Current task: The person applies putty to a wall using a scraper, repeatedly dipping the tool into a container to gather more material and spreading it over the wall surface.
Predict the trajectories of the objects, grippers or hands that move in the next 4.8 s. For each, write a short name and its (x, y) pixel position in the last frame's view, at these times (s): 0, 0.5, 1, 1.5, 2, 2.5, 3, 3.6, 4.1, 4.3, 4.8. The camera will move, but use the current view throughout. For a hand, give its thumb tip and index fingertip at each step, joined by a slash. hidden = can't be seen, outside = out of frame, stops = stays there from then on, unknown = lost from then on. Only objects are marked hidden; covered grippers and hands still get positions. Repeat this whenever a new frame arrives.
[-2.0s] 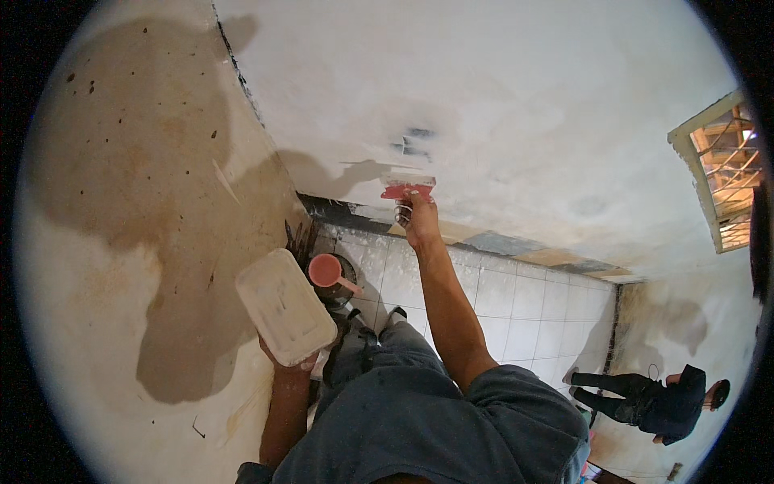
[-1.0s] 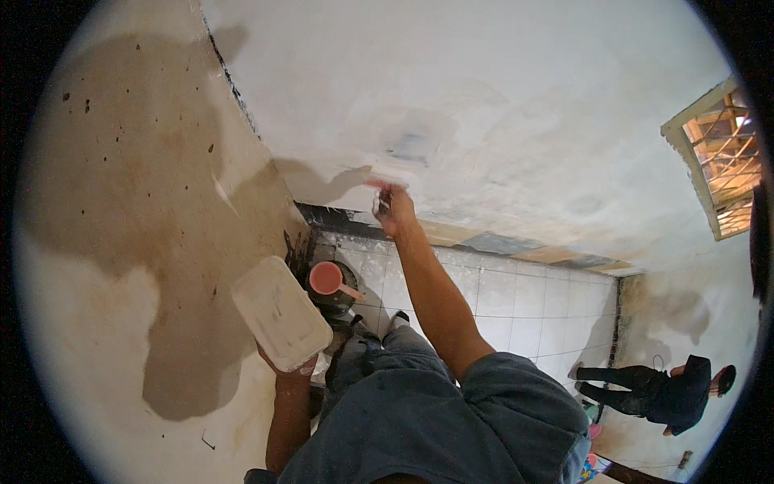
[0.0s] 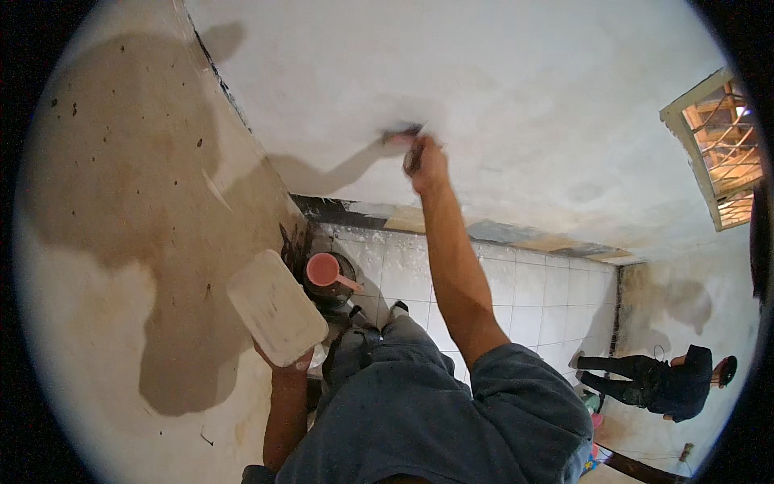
red putty scraper: (405, 136) (537, 70) (480, 145) (437, 167) (394, 221) (394, 224) (387, 238) (427, 186) (393, 205) (395, 193) (385, 218)
white rectangular putty container: (277, 307) (295, 297) (315, 282) (339, 249) (340, 234) (337, 238) (340, 232) (336, 238) (349, 241) (351, 249) (353, 243)
left hand: (259, 317)/(267, 296) (266, 312)/(288, 280) (277, 299)/(306, 264) (301, 261)/(326, 236) (300, 250)/(324, 224) (298, 257)/(317, 221) (305, 244)/(327, 220) (306, 268)/(310, 233) (313, 253)/(338, 230) (319, 273)/(338, 236) (310, 254)/(338, 227)
right hand: (425, 132)/(419, 138) (572, 93)/(558, 92) (470, 157)/(462, 159) (431, 199)/(427, 194) (407, 254)/(408, 247) (408, 266)/(406, 242) (414, 270)/(411, 252) (440, 212)/(438, 196) (403, 186)/(406, 178) (398, 177)/(406, 175) (397, 195)/(399, 205)

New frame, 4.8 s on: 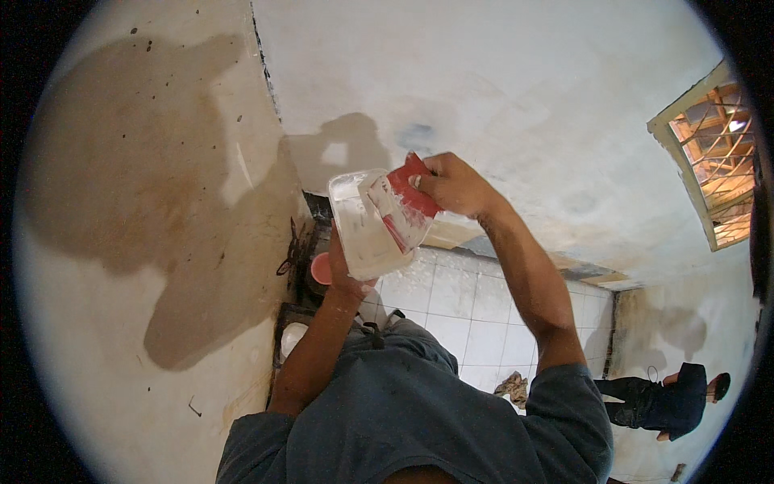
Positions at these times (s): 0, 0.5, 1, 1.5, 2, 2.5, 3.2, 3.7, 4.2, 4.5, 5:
red putty scraper: (403, 203) (399, 221) (379, 240) (396, 241) (422, 241) (443, 226) (473, 173) (567, 99) (439, 210) (446, 193) (497, 146)
white rectangular putty container: (370, 225) (375, 239) (374, 244) (372, 237) (368, 237) (327, 255) (325, 256) (320, 250) (306, 267) (298, 270) (302, 263)
left hand: (329, 232)/(358, 210) (343, 233)/(367, 221) (344, 239)/(371, 228) (341, 234)/(370, 223) (336, 235)/(369, 223) (297, 260)/(320, 244) (294, 262)/(319, 241) (288, 260)/(313, 237) (275, 274)/(299, 252) (268, 282)/(284, 257) (294, 280)/(289, 252)
right hand: (415, 183)/(415, 194) (414, 210)/(410, 214) (392, 235)/(392, 233) (409, 249)/(417, 251) (440, 244)/(433, 242) (444, 232)/(447, 231) (470, 171)/(477, 170) (571, 120)/(570, 110) (439, 215)/(441, 211) (450, 194)/(446, 190) (511, 149)/(507, 145)

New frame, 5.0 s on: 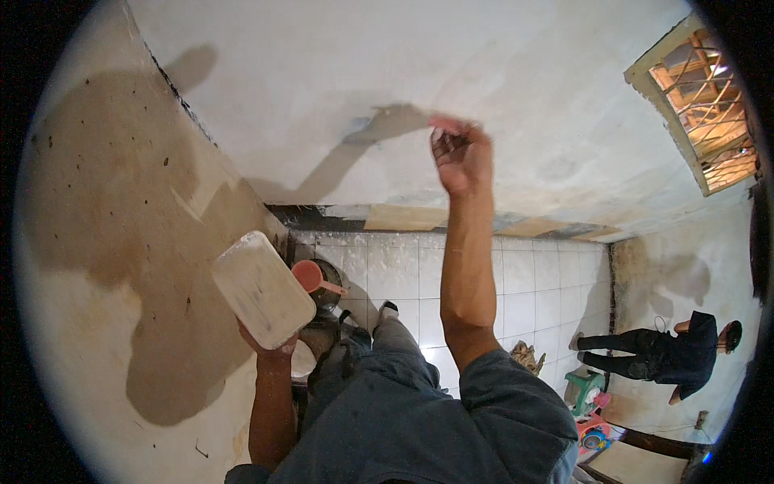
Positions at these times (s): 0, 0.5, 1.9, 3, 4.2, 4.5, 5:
red putty scraper: (447, 123) (432, 175) (426, 176) (430, 138) (415, 168) (441, 163) (448, 159)
white rectangular putty container: (264, 290) (267, 289) (280, 297) (311, 336) (315, 338) stops
left hand: (257, 311)/(250, 280) (282, 313)/(252, 281) (251, 312)/(270, 286) (292, 342)/(305, 317) (296, 351)/(303, 324) (296, 352)/(306, 322) (298, 352)/(309, 321)
right hand: (465, 124)/(459, 120) (436, 183)/(434, 178) (423, 192)/(429, 185) (448, 165)/(432, 157) (441, 193)/(434, 187) (459, 192)/(455, 185) (463, 184)/(454, 178)

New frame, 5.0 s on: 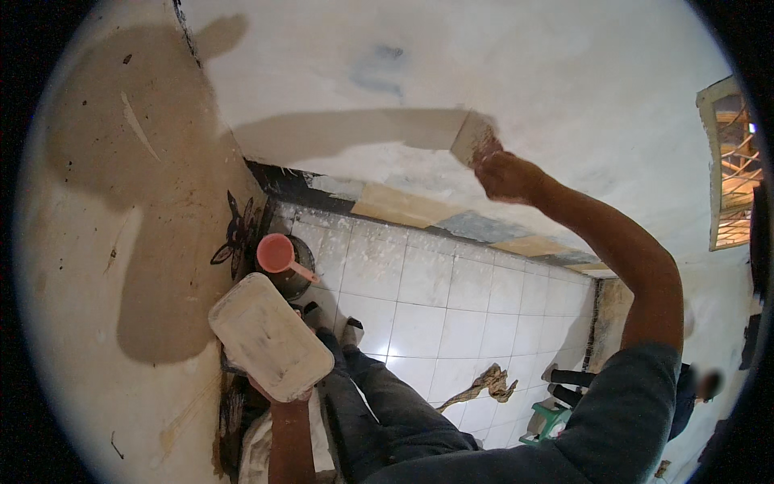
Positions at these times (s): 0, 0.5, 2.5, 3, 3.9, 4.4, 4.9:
red putty scraper: (476, 142) (493, 133) (416, 155) (419, 142) (501, 230) (500, 264) (453, 265)
white rectangular putty container: (271, 336) (265, 333) (265, 335) (256, 343) (270, 339) (353, 288) (406, 248)
left hand: (242, 351)/(262, 312) (237, 345)/(256, 310) (238, 348)/(261, 318) (232, 354)/(245, 325) (236, 356)/(253, 317) (285, 294)/(345, 266) (352, 243)/(404, 219)
right hand: (488, 175)/(479, 166) (501, 159)/(491, 150) (437, 189)/(423, 178) (426, 179)/(428, 173) (503, 256)/(500, 248) (528, 277)/(513, 271) (474, 260)/(462, 269)

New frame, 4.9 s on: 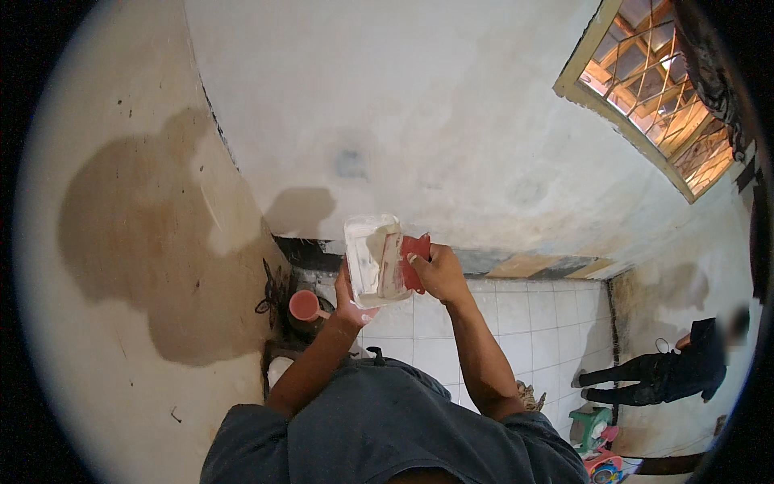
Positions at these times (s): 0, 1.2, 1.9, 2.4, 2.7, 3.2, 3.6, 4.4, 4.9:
red putty scraper: (403, 264) (403, 173) (447, 116) (401, 160) (405, 124) (450, 131) (428, 141) (391, 139) (423, 173)
white rectangular putty container: (376, 260) (306, 231) (275, 259) (268, 269) (263, 270) (265, 275) (260, 277) (264, 282) (272, 280)
left hand: (346, 260)/(373, 246) (273, 249)/(289, 226) (244, 273)/(262, 250) (239, 276)/(258, 257) (235, 279)/(254, 260) (236, 282)/(257, 264) (234, 286)/(253, 267) (239, 290)/(255, 269) (242, 289)/(262, 268)
right hand: (413, 258)/(410, 266) (407, 180)/(406, 178) (451, 128)/(445, 123) (404, 163)/(400, 162) (411, 119)/(409, 121) (435, 135)/(441, 128) (419, 157)/(420, 149) (396, 152)/(407, 146) (423, 183)/(426, 174)

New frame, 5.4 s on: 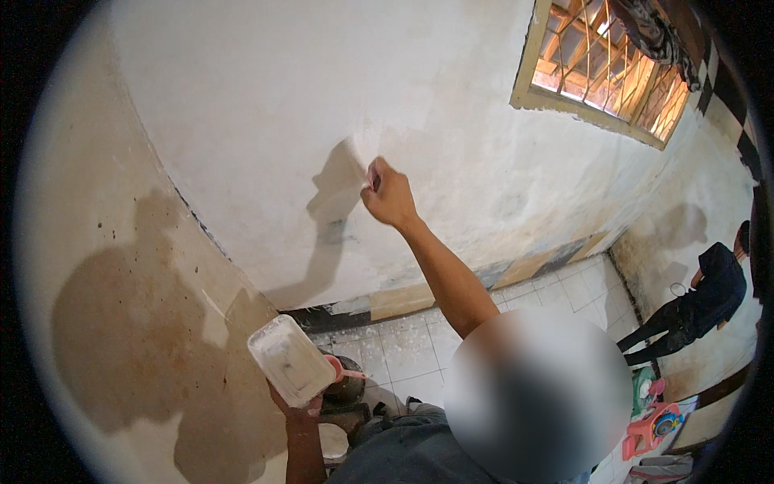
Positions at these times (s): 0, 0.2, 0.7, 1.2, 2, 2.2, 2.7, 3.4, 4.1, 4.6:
red putty scraper: (365, 163) (402, 136) (453, 159) (384, 129) (400, 113) (380, 131) (436, 147) (418, 88) (352, 133) (409, 143)
left hand: (266, 375)/(281, 349) (265, 376)/(279, 349) (271, 373)/(284, 343) (270, 365)/(280, 341) (280, 371)/(278, 343) (283, 370)/(279, 342) (296, 377)/(276, 342) (263, 367)/(276, 341) (270, 369)/(274, 338) (279, 372)/(271, 339)
right hand: (372, 180)/(378, 173) (392, 167)/(395, 161) (442, 167)/(447, 165) (383, 156)/(386, 148) (387, 134)/(397, 123) (385, 155)/(385, 149) (428, 159)/(428, 158) (402, 123)/(396, 117) (381, 137)/(378, 129) (421, 155)/(418, 145)

